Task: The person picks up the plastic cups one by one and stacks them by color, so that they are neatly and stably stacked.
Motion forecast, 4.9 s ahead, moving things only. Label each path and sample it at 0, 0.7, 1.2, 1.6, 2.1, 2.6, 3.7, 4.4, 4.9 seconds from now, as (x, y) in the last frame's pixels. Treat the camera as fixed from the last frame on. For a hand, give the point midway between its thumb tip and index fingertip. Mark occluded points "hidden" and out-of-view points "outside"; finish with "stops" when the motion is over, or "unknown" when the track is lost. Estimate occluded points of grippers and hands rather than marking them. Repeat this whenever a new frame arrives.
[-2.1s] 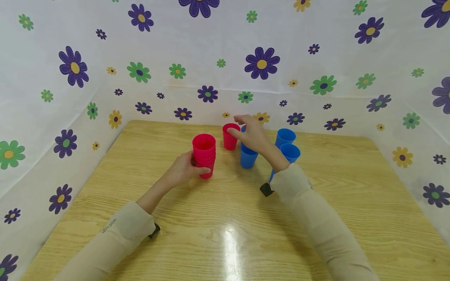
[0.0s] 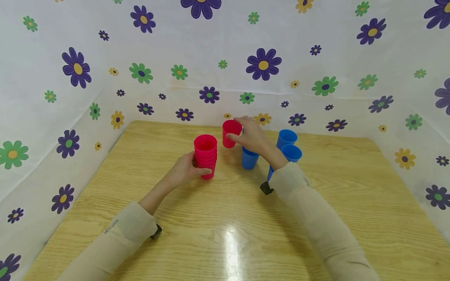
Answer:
red plastic cup: (231, 133) (231, 137) (234, 146) (235, 149) (229, 145) (221, 136) (207, 131) (205, 141) (206, 140)
right hand: (231, 128) (233, 131) (234, 140) (235, 143) (229, 138) (221, 128) (207, 124) (216, 136) (240, 149)

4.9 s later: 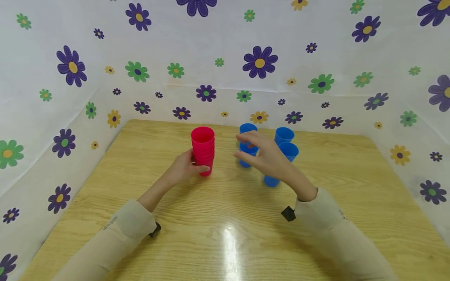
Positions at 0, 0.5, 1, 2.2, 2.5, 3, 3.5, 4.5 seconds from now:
stack of red plastic cups: (204, 156) (204, 151) (202, 147) (195, 141) stops
red plastic cup: (203, 138) (203, 133) (200, 130) (192, 123) stops
blue plastic cup: (271, 179) (271, 179) (271, 179) (277, 172) (280, 175) (290, 178) (300, 178) (308, 171)
left hand: (208, 161) (208, 156) (206, 152) (201, 146) (192, 144) (196, 161) (219, 169) (240, 146)
right hand: (237, 147) (264, 154) (280, 160) (278, 168) (281, 170) (290, 172) (299, 173) (307, 166)

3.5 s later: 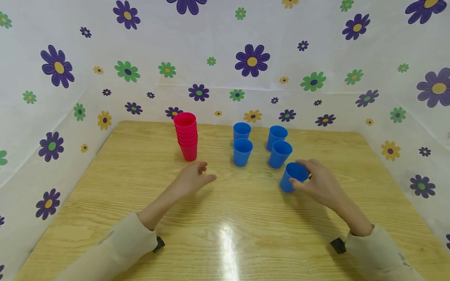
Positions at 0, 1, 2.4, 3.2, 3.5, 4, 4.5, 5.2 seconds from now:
blue plastic cup: (293, 177) (300, 169) (301, 170) (302, 170) (303, 170) (299, 174) (299, 177) (300, 174)
blue plastic cup: (242, 152) (242, 152) (248, 154) (283, 151) (293, 147) (308, 146) (312, 152) (307, 162)
left hand: (213, 169) (234, 145) (246, 146) (277, 143) (287, 140) (303, 140) (307, 145) (283, 138)
right hand: (293, 171) (301, 164) stops

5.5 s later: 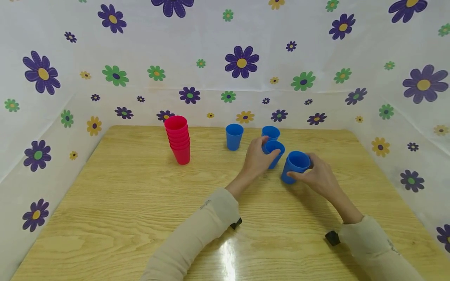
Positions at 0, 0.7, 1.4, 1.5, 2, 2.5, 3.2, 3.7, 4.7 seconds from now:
blue plastic cup: (275, 154) (274, 154) (270, 157) (269, 157) (265, 158) (272, 149) (291, 137) (301, 145) (299, 159)
left hand: (273, 143) (274, 146) (271, 148) (270, 148) (266, 149) (270, 140) (285, 127) (299, 136) (286, 139)

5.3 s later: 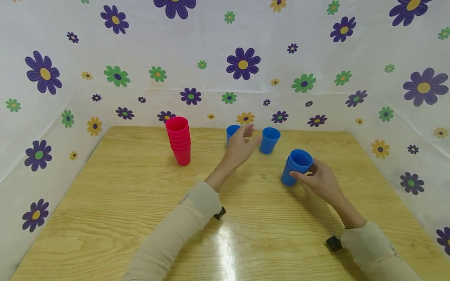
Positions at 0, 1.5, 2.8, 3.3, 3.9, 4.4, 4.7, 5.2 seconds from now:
blue plastic cup: (231, 132) (235, 137) (248, 142) (269, 139) (297, 137) (306, 143) (306, 146) (303, 156)
left hand: (258, 131) (236, 131) (250, 133) (270, 132) (298, 129) (307, 136) (307, 140) (293, 135)

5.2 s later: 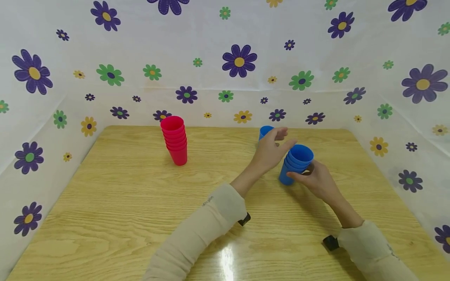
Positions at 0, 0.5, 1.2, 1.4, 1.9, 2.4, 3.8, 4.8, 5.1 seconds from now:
blue plastic cup: (265, 132) (265, 132) (270, 137) (270, 137) (271, 138) (267, 139) (293, 154) (312, 141) (311, 142)
left hand: (291, 134) (266, 128) (265, 133) (266, 133) (268, 133) (265, 132) (290, 139) (308, 130) (307, 132)

